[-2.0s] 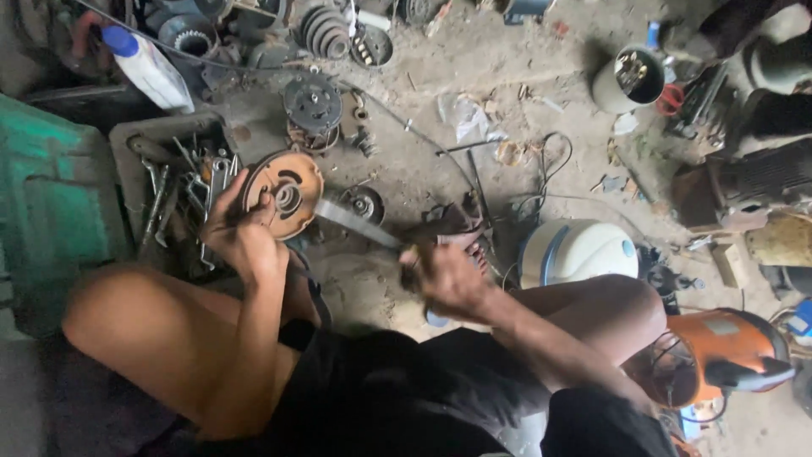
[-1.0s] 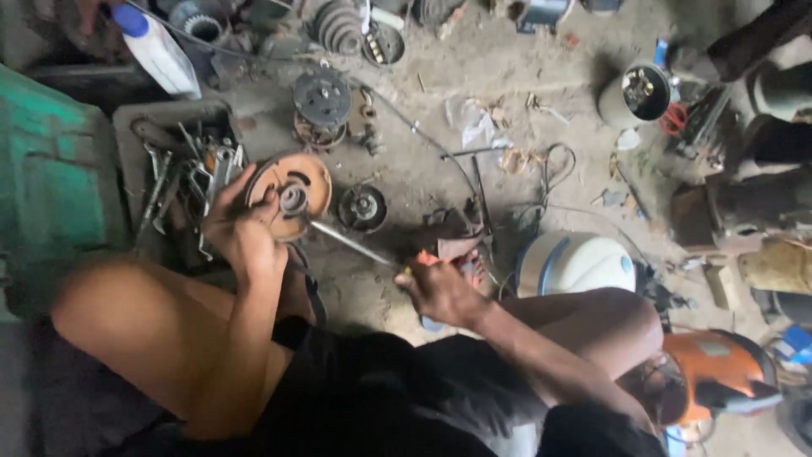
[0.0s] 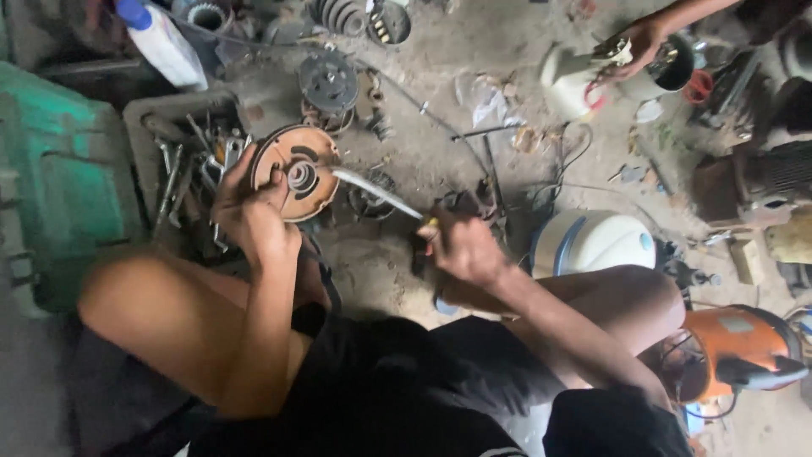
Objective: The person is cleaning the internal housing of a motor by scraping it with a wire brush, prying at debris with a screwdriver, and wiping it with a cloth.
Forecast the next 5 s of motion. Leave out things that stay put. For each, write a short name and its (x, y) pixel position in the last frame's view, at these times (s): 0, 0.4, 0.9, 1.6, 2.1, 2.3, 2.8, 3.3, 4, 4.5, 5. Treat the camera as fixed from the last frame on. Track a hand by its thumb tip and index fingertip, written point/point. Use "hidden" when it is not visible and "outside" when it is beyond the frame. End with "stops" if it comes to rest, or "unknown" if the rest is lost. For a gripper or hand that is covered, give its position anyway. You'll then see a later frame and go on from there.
wire brush with yellow handle: (401, 207) (391, 229) (404, 206) (385, 241) (404, 212) (401, 217) (390, 239) (382, 242) (402, 224) (391, 240) (394, 237)
left hand: (286, 176)/(251, 149) (286, 175)/(254, 147) (291, 175)/(257, 148) (286, 173)/(253, 145) (292, 175)/(261, 150) (292, 176)/(261, 151) (289, 180)/(260, 152) (292, 175)/(262, 148) (295, 180)/(267, 155) (296, 178)/(263, 152) (299, 177)/(269, 152)
right hand: (418, 232)/(426, 229) (413, 250)/(424, 249) (426, 240)/(432, 242) (418, 276)/(427, 254) (428, 244)/(437, 237) (428, 259)/(432, 252) (416, 263)/(429, 258) (425, 277)/(430, 267) (428, 246)/(433, 231) (427, 260)/(429, 255) (420, 255)/(429, 250)

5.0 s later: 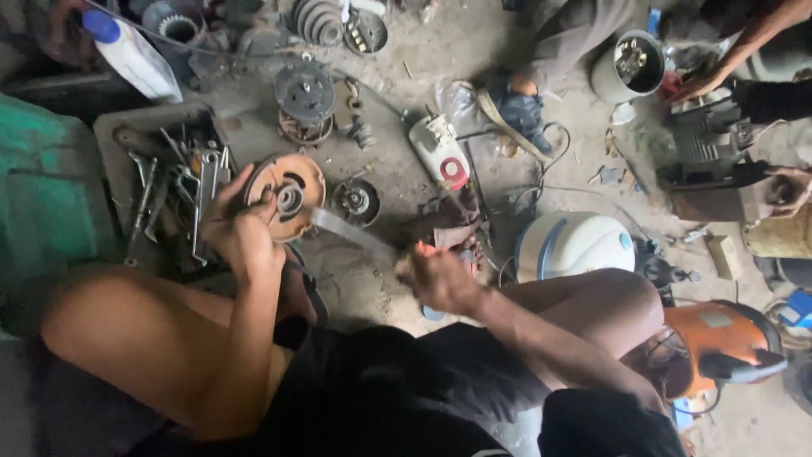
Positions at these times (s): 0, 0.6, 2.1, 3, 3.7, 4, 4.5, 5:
rusty round motor end cover: (285, 197) (289, 199) (337, 204) (342, 191) (329, 196) (337, 192) (333, 186) (339, 199)
wire brush with yellow handle: (376, 248) (376, 251) (424, 226) (403, 228) (411, 214) stops
dirty orange and brown cloth: (447, 228) (447, 228) (461, 235) (367, 266) stops
left hand: (277, 191)/(247, 167) (277, 193)/(248, 169) (320, 190)/(315, 168) (315, 185)/(309, 162) (313, 188)/(309, 182) (318, 188)/(314, 184) (303, 177)/(302, 165) (326, 184)/(314, 175)
right hand: (402, 265)/(411, 259) (406, 268)/(419, 268) (424, 235)/(434, 227) (387, 255)/(399, 247) (388, 190)/(388, 194) (358, 199)/(362, 193) (367, 199)/(354, 182) (359, 192)/(360, 176)

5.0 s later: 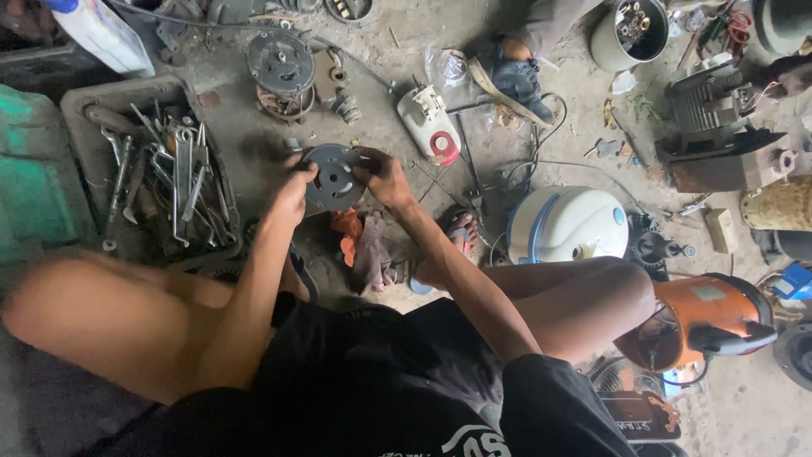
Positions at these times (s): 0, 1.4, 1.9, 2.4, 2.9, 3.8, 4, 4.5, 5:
rusty round motor end cover: (332, 176) (431, 227) (434, 198) (431, 199) (448, 197) stops
wire brush with yellow handle: (409, 191) (409, 191) (409, 191) (409, 191) (422, 195) (445, 219) (446, 229) (477, 214) (461, 191)
motor housing with rotor shaft: (356, 183) (356, 183) (356, 183) (343, 178) (355, 176) (353, 208) (362, 207) (388, 221) (394, 197)
left hand: (319, 160)/(306, 151) (332, 225)/(317, 218) (294, 162)/(274, 174) (303, 178)/(285, 180) (312, 187)/(307, 205) (338, 233)/(329, 228) (339, 230)/(332, 228) (356, 185)/(364, 169) (359, 173)/(366, 162)
right hand: (354, 168)/(355, 151) (412, 227)/(407, 223) (441, 204)/(451, 217) (427, 216)/(445, 220) (415, 236)/(424, 223) (396, 256)/(400, 251) (398, 250)/(399, 247) (398, 243)/(393, 222) (390, 236)/(394, 213)

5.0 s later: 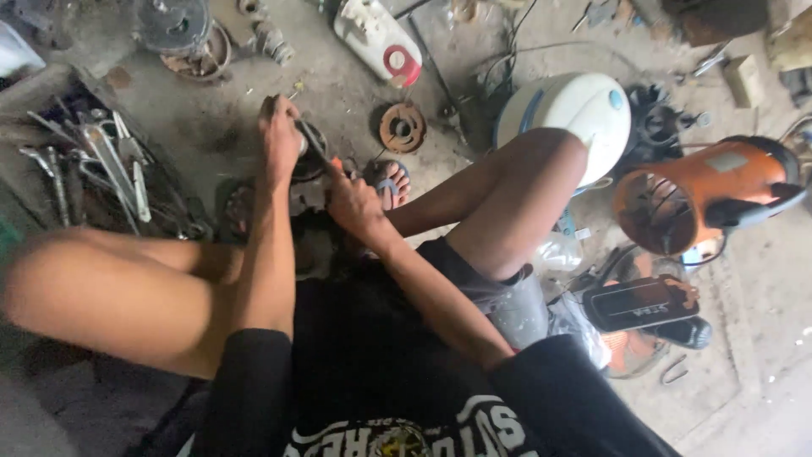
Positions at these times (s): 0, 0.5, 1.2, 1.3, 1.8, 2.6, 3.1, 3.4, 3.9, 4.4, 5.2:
wire brush with yellow handle: (321, 152) (320, 160) (317, 169) (309, 163) (301, 165) (251, 170) (219, 176) (229, 182) (277, 157) (297, 159) (314, 159)
left hand: (288, 129)/(291, 114) (298, 132)/(298, 120) (292, 129)/(294, 121) (292, 131)/(298, 129) (293, 127)/(297, 130) (305, 127)/(301, 116) (314, 130)/(292, 91) (322, 110)/(299, 70) (308, 112)/(315, 90) (313, 117)/(322, 103) (305, 118)/(325, 112)
right hand: (338, 194)/(334, 168) (341, 184)/(339, 178) (338, 186)/(333, 170) (341, 183)/(343, 186) (336, 170)/(336, 174) (336, 188)/(329, 155) (339, 171)/(331, 156) (338, 175)/(330, 157) (341, 164)/(337, 146) (343, 167)/(341, 153) (343, 158)/(342, 148)

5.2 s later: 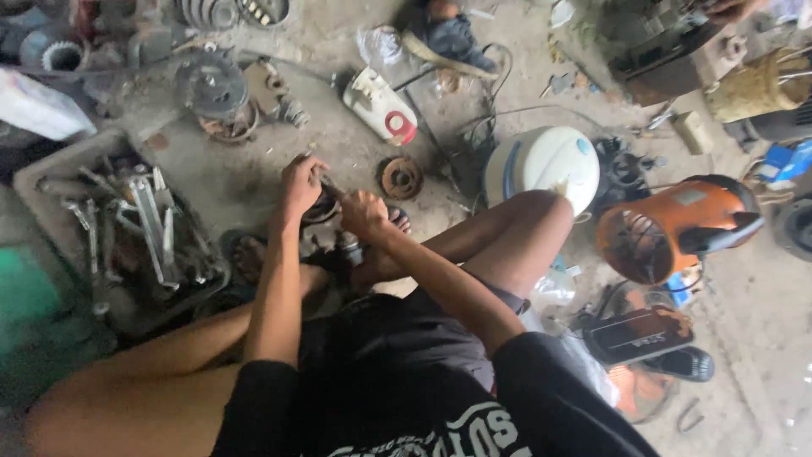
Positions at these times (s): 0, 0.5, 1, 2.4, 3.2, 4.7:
wire brush with yellow handle: (332, 189) (328, 185) (332, 186) (326, 194) (325, 188) (316, 185)
left hand: (306, 171)/(324, 165) (307, 173)/(323, 169) (307, 171)/(322, 168) (300, 177)/(312, 175) (303, 171)/(313, 168) (298, 174)/(306, 173)
right hand: (341, 203)/(340, 195) (340, 217)/(342, 203) (340, 217)/(345, 205) (342, 216)/(335, 204) (329, 218)/(324, 190) (334, 213)/(340, 205)

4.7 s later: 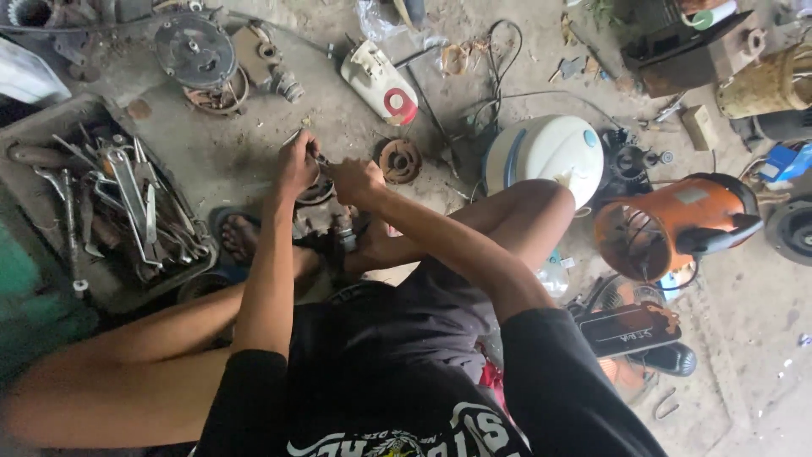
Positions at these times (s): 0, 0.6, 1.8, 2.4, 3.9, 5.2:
wire brush with yellow handle: (324, 164) (326, 170) (335, 178) (335, 174) (343, 176) (335, 180)
motor housing with rotor shaft: (316, 188) (309, 186) (313, 182) stops
left hand: (306, 153)/(314, 152) (306, 150)/(313, 150) (293, 149)/(298, 134) (286, 146)/(299, 141) (304, 143)/(292, 144) (298, 150)/(294, 149)
right hand: (342, 193)/(348, 185) (335, 215)/(336, 203) (345, 204)/(340, 177) (340, 196)/(353, 187) (342, 212)/(351, 197) (347, 195)/(341, 198)

